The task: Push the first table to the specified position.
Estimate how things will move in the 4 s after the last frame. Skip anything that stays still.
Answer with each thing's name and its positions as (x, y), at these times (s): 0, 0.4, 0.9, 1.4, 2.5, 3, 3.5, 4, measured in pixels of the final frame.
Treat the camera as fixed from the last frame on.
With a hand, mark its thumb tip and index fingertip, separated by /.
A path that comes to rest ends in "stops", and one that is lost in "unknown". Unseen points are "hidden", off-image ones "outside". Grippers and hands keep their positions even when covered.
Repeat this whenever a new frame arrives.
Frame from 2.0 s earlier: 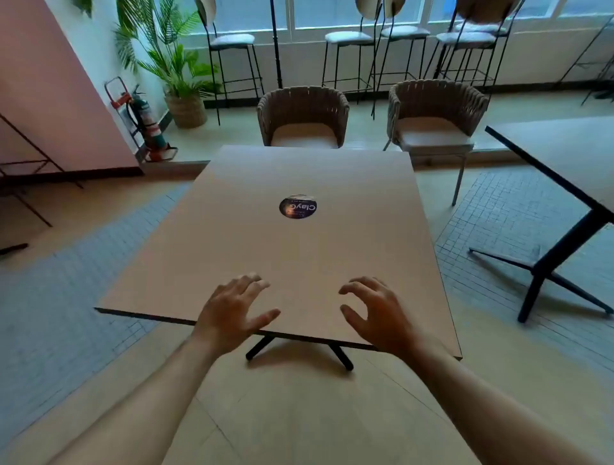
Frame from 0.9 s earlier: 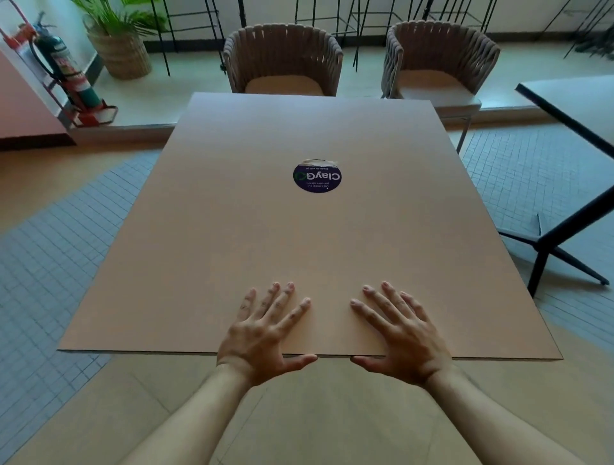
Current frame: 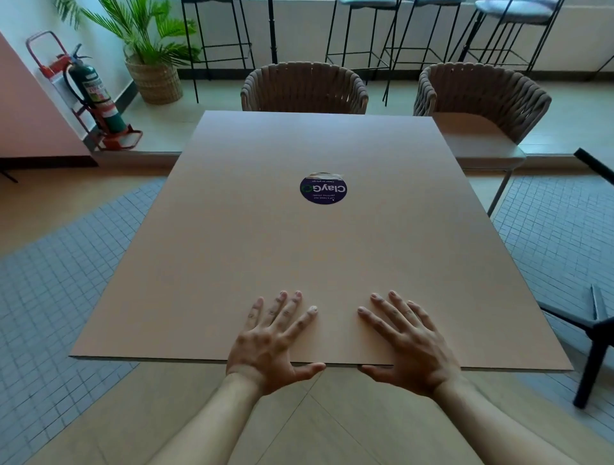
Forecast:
square beige table with sticker: (321, 204) (321, 184) (321, 178) (320, 177) (319, 158) stops
left hand: (324, 364)/(311, 310) (340, 319)/(323, 278) (331, 298)/(318, 260) (302, 294)/(290, 255) (307, 242)/(295, 212) (305, 231)/(294, 203) stops
right hand: (360, 367)/(363, 308) (373, 320)/(370, 268) (363, 302)/(364, 256) (337, 299)/(343, 256) (336, 244)/(342, 210) (333, 235)/(340, 203) stops

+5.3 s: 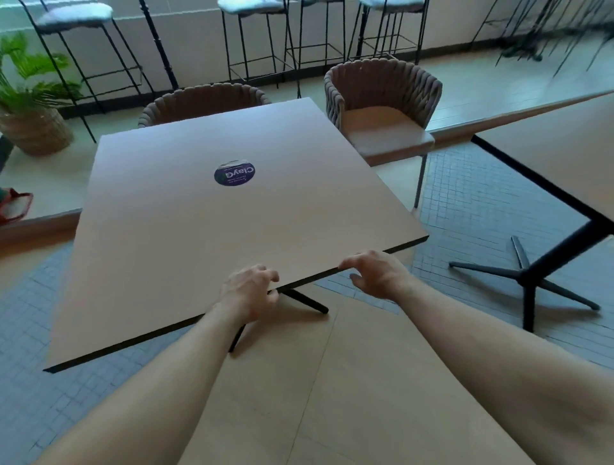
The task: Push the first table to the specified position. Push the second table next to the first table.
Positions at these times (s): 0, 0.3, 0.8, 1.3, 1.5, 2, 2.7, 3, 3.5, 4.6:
square beige table with sticker: (576, 153) (576, 153) (576, 153) (576, 153) (576, 153) outside outside outside outside (580, 126)
left hand: (275, 287)/(278, 278) (375, 276)/(374, 266) outside outside outside outside outside outside outside outside
right hand: (349, 272)/(337, 264) (450, 274)/(434, 266) outside outside outside outside outside outside outside outside

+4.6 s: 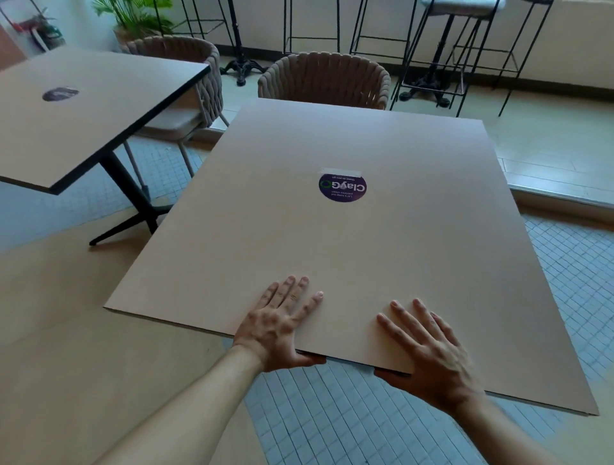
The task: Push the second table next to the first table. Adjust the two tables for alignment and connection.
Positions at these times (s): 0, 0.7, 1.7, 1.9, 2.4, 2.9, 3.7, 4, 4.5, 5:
square beige table with sticker: (342, 202) (322, 172) (313, 154) stops
left hand: (326, 358)/(317, 289) (297, 286)/(291, 236) (273, 245)/(275, 203) (272, 241)/(274, 199) (271, 240)/(273, 198) (281, 237)/(274, 196) (446, 227)/(417, 203) (469, 193)/(425, 175) (461, 166)/(422, 161) (457, 159)/(417, 163)
right hand: (378, 374)/(382, 316) (337, 298)/(345, 254) (309, 261)/(321, 223) (308, 256)/(320, 219) (306, 251)/(318, 216) (311, 249)/(317, 215) (468, 228)/(451, 215) (467, 188)/(450, 174) (464, 149)/(437, 132) (454, 148)/(424, 132)

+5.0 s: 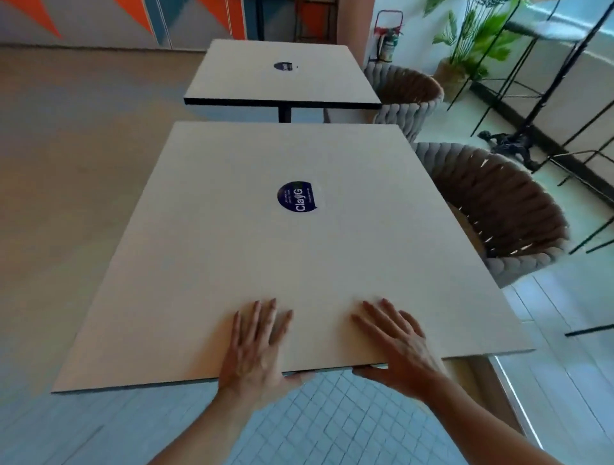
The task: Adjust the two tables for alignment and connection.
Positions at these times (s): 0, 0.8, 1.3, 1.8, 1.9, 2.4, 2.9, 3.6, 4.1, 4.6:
square beige table with sticker: (293, 209) (297, 197) (295, 194) (293, 193) (293, 193) (291, 190) (289, 188) (285, 180) (285, 178) (285, 173)
left hand: (315, 375)/(289, 315) (311, 341)/(289, 288) (304, 331)/(283, 279) (349, 333)/(328, 287) (371, 332)/(346, 287) (396, 317)/(366, 275) (351, 316)/(327, 270) (327, 297)/(311, 256) (314, 296)/(297, 255) (313, 285)/(296, 246)
right hand: (355, 371)/(358, 311) (350, 344)/(350, 291) (342, 336)/(343, 285) (379, 335)/(379, 285) (400, 335)/(398, 285) (413, 322)/(402, 278) (390, 319)/(380, 273) (360, 306)/(357, 260) (336, 300)/(337, 259) (336, 288)/(336, 250)

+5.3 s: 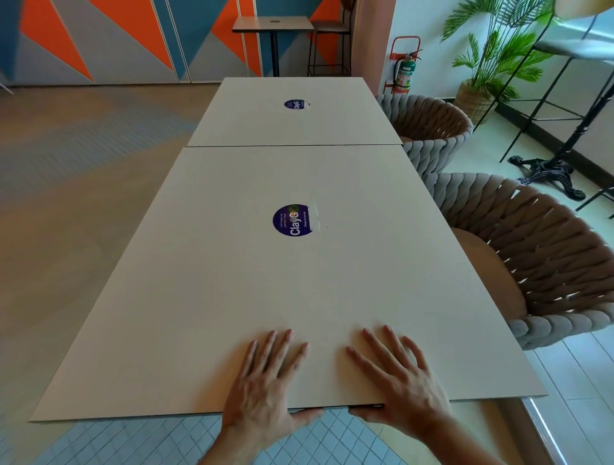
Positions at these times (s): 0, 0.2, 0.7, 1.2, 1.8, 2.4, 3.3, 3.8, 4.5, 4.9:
square beige table with sticker: (292, 233) (292, 233) (294, 231) (294, 231) (294, 231) (294, 231) (260, 206) (245, 192) (209, 162) (210, 146)
left hand: (324, 415)/(304, 348) (322, 414)/(303, 349) (243, 415)/(240, 355) (104, 351)/(121, 314) (91, 269)/(115, 252) (125, 215)/(151, 201) (142, 218)/(181, 213) (149, 220)/(187, 213) (172, 169)/(163, 175) (199, 139)/(196, 144)
right hand: (353, 416)/(354, 352) (351, 418)/(352, 350) (281, 420)/(287, 356) (128, 368)/(153, 338) (91, 265)/(128, 247) (126, 227)/(167, 232) (141, 231)/(174, 236) (148, 232)/(179, 236) (149, 197)/(152, 200) (180, 160)/(180, 170)

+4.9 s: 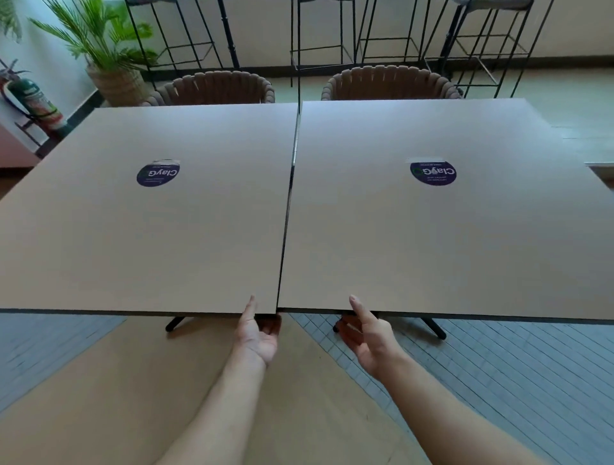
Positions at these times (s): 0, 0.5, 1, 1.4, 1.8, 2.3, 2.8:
square beige table with sticker: (435, 185) (417, 187) (416, 189) (416, 187) (416, 189) (411, 190) (410, 192)
left hand: (260, 294)/(264, 303) (277, 299)/(277, 301) (276, 299)/(277, 302) (272, 301)/(273, 303) (273, 304)/(273, 306) (252, 296)/(254, 301) (251, 304)/(253, 310)
right hand: (346, 300)/(345, 313) (295, 292)/(299, 296) (298, 300)/(301, 302) (299, 300)/(300, 304) (298, 300)/(299, 304) (298, 301)/(301, 305) (293, 303)/(293, 308)

